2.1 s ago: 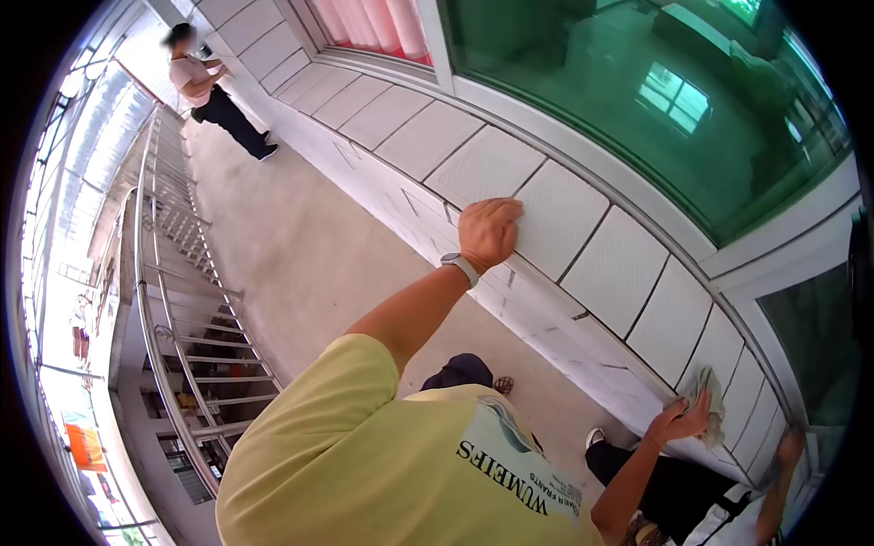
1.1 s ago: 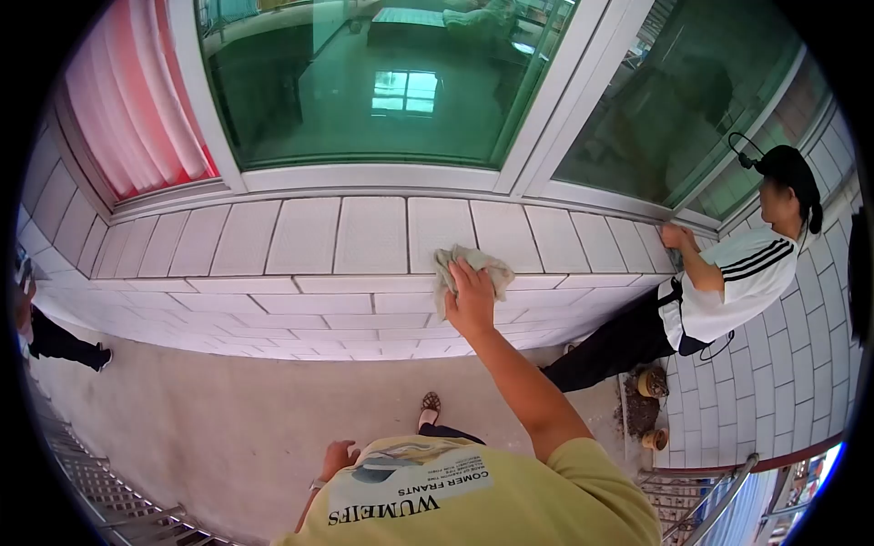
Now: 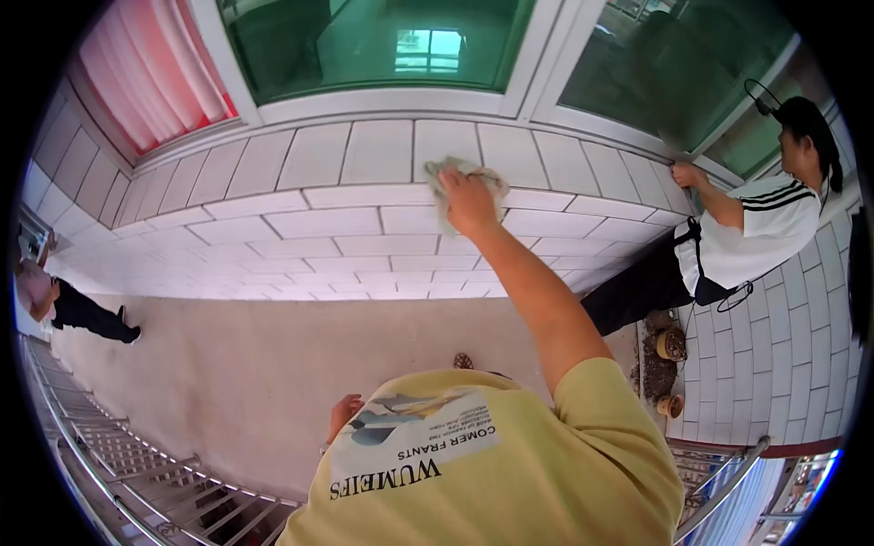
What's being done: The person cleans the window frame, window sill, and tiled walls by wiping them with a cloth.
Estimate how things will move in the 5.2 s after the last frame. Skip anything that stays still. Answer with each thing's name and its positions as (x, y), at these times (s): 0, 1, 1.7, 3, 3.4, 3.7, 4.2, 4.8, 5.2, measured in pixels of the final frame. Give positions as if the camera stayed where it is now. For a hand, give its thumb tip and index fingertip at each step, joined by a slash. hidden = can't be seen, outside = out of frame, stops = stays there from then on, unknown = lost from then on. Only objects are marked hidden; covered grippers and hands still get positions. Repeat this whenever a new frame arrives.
light green cleaning cloth: (464, 187) (586, 194) (515, 179) (403, 231) (439, 242) (457, 249) (456, 273) (478, 278) (473, 295)
left hand: (361, 401)/(359, 394) (451, 364)/(446, 353) (442, 367)/(438, 363) (361, 334)/(349, 317) (413, 291)/(373, 255) (426, 291)/(425, 275) (392, 272)/(407, 262) (506, 297)/(489, 271) (514, 325)/(492, 280)
right hand: (455, 197)/(446, 171) (573, 207)/(575, 181) (498, 196)/(489, 169) (434, 189)/(407, 191) (487, 195)/(437, 198) (495, 196)/(456, 198) (514, 226)/(485, 225) (480, 307)/(464, 293) (474, 293)/(460, 285)

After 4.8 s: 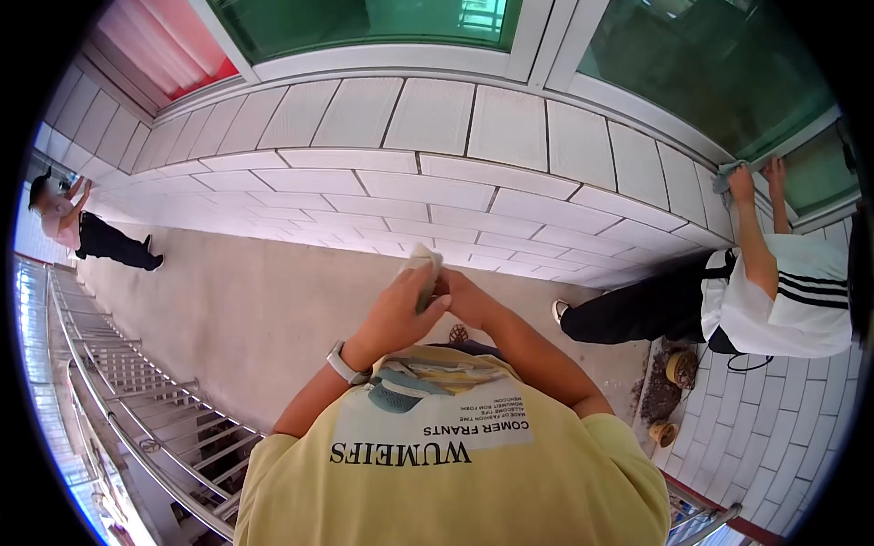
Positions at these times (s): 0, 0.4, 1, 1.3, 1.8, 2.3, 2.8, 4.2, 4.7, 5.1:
light green cleaning cloth: (425, 269) (423, 284) (489, 202) (437, 178) (310, 164) (205, 204) (231, 137) (291, 125) (253, 97) (228, 103)
left hand: (444, 299)/(435, 264) (451, 332)/(438, 274) (332, 320)/(334, 308) (281, 331)/(283, 318) (226, 390)/(225, 382) (206, 369)/(210, 363) (181, 290)/(186, 285) (168, 144)/(169, 138) stops
right hand: (424, 300)/(413, 280) (434, 279)/(422, 267) (494, 185)/(493, 178) (453, 160)/(445, 164) (319, 146)/(313, 147) (203, 176)/(201, 177) (229, 128)/(236, 114) (277, 136)/(301, 124) (242, 109)/(260, 96) (219, 118)/(231, 102)

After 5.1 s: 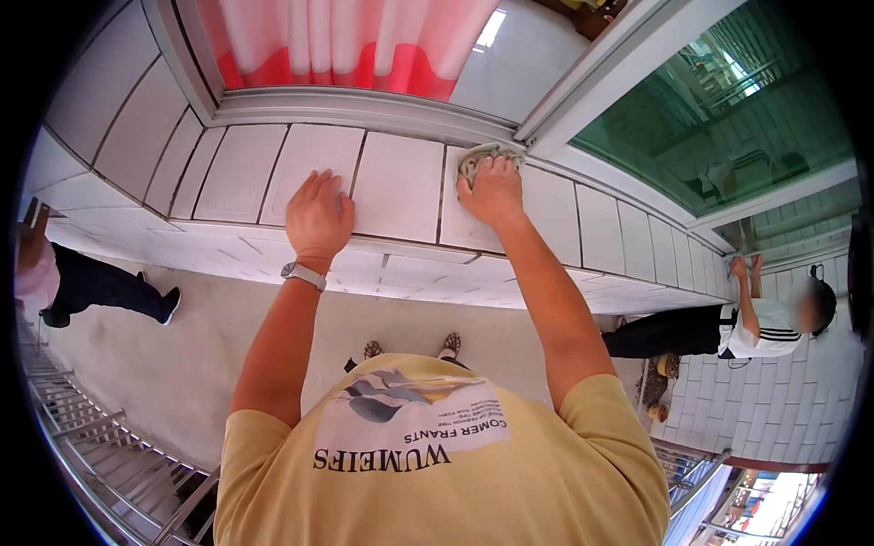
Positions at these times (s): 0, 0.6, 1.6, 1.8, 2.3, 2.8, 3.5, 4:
light green cleaning cloth: (489, 161) (530, 208) (543, 191) (551, 197) (543, 190) (573, 165) (542, 171) (525, 179)
left hand: (341, 190)/(338, 177) (339, 178)/(323, 161) stops
right hand: (466, 176)/(490, 160) (534, 222)/(543, 205) (547, 158)/(557, 162) (559, 164)/(569, 168) (541, 157)/(555, 167) (583, 122)/(593, 136) (552, 133)/(562, 148) (534, 141)/(546, 147)

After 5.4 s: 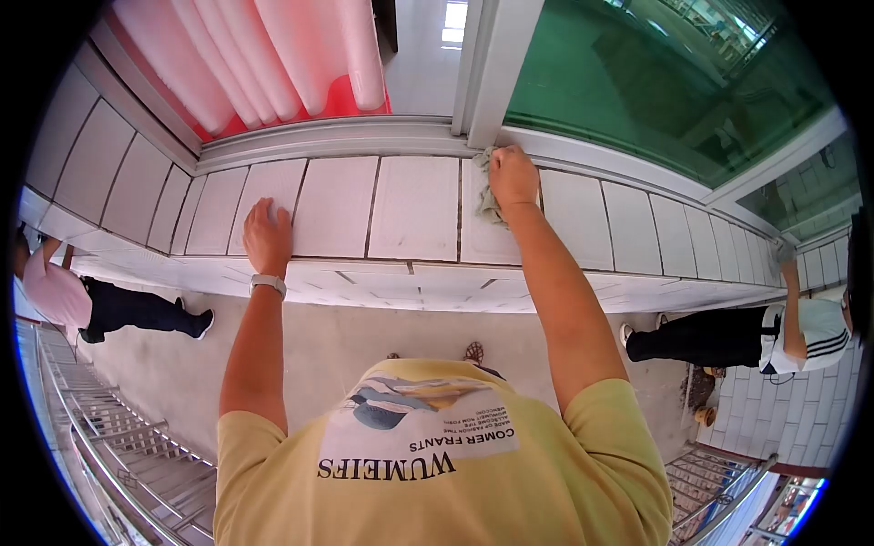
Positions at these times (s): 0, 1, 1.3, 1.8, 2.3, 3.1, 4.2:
light green cleaning cloth: (489, 188) (494, 171) (526, 186) (491, 180) (487, 181) (512, 180) (594, 182)
right hand: (491, 160)/(494, 164) (499, 140)/(501, 132) (544, 163)/(541, 158) (477, 153)/(475, 143) (484, 157)/(482, 150) (504, 133)/(509, 129) (571, 162)/(573, 158)

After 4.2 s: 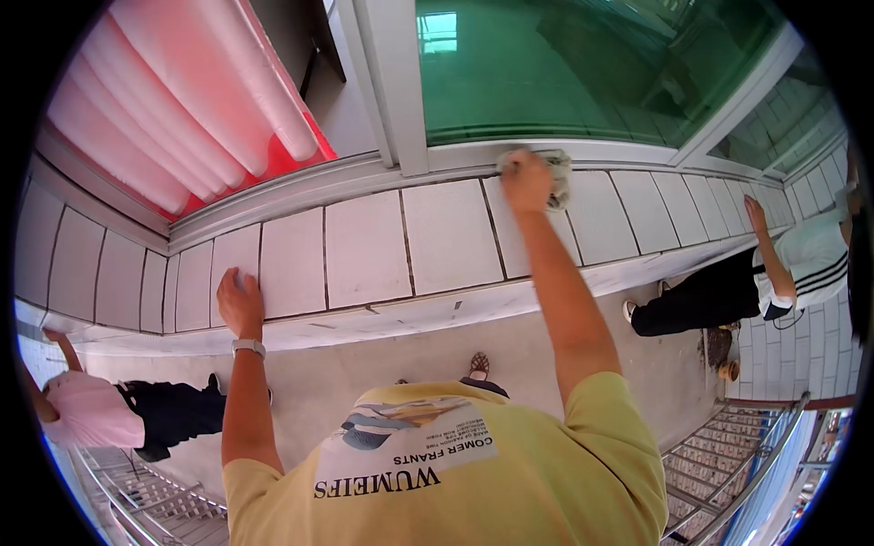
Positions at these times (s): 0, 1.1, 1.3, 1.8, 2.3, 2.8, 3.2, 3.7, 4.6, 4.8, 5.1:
light green cleaning cloth: (544, 177) (583, 167) (619, 167) (645, 170) (595, 171) (508, 180) (418, 204) (356, 264) (356, 293) (355, 296) (333, 331)
left hand: (247, 274)/(236, 266) (247, 274)/(236, 268) (256, 270)/(241, 265) (259, 266)/(242, 262) (258, 267)/(244, 263) (266, 268)/(253, 258) (267, 269)/(255, 259) (269, 268)/(255, 257) (344, 338)/(334, 321) (349, 339)/(330, 317) (360, 339)/(330, 312)
right hand: (515, 162)/(515, 158) (616, 155)/(624, 140) (648, 156)/(655, 142) (668, 160)/(679, 153) (616, 158)/(627, 160) (509, 166)/(520, 152) (412, 196)/(412, 179) (350, 278)/(344, 270) (346, 285)/(350, 274) (346, 292)/(355, 285) (322, 334)/(326, 331)

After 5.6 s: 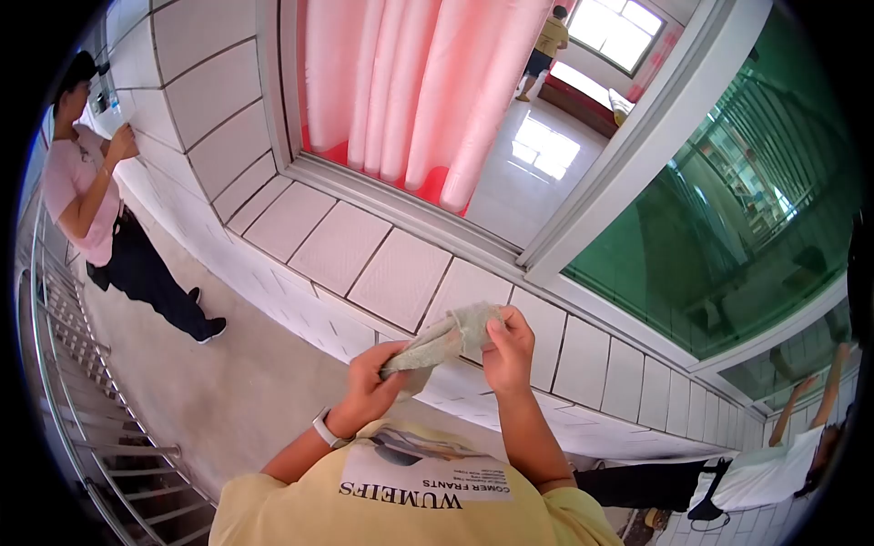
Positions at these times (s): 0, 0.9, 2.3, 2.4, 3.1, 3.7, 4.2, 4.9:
light green cleaning cloth: (441, 344) (322, 267) (317, 189) (325, 197) (449, 244) (469, 258) (417, 239) (316, 196)
left hand: (408, 368)/(413, 346) (289, 256)/(302, 236) (334, 176)/(330, 169) (355, 189)/(351, 182) (489, 264)/(492, 249) (504, 271)/(515, 259) (441, 242)/(450, 228) (328, 185)/(328, 172)
right hand: (491, 319)/(487, 319) (562, 335)/(560, 338) (582, 349)/(593, 346) stops

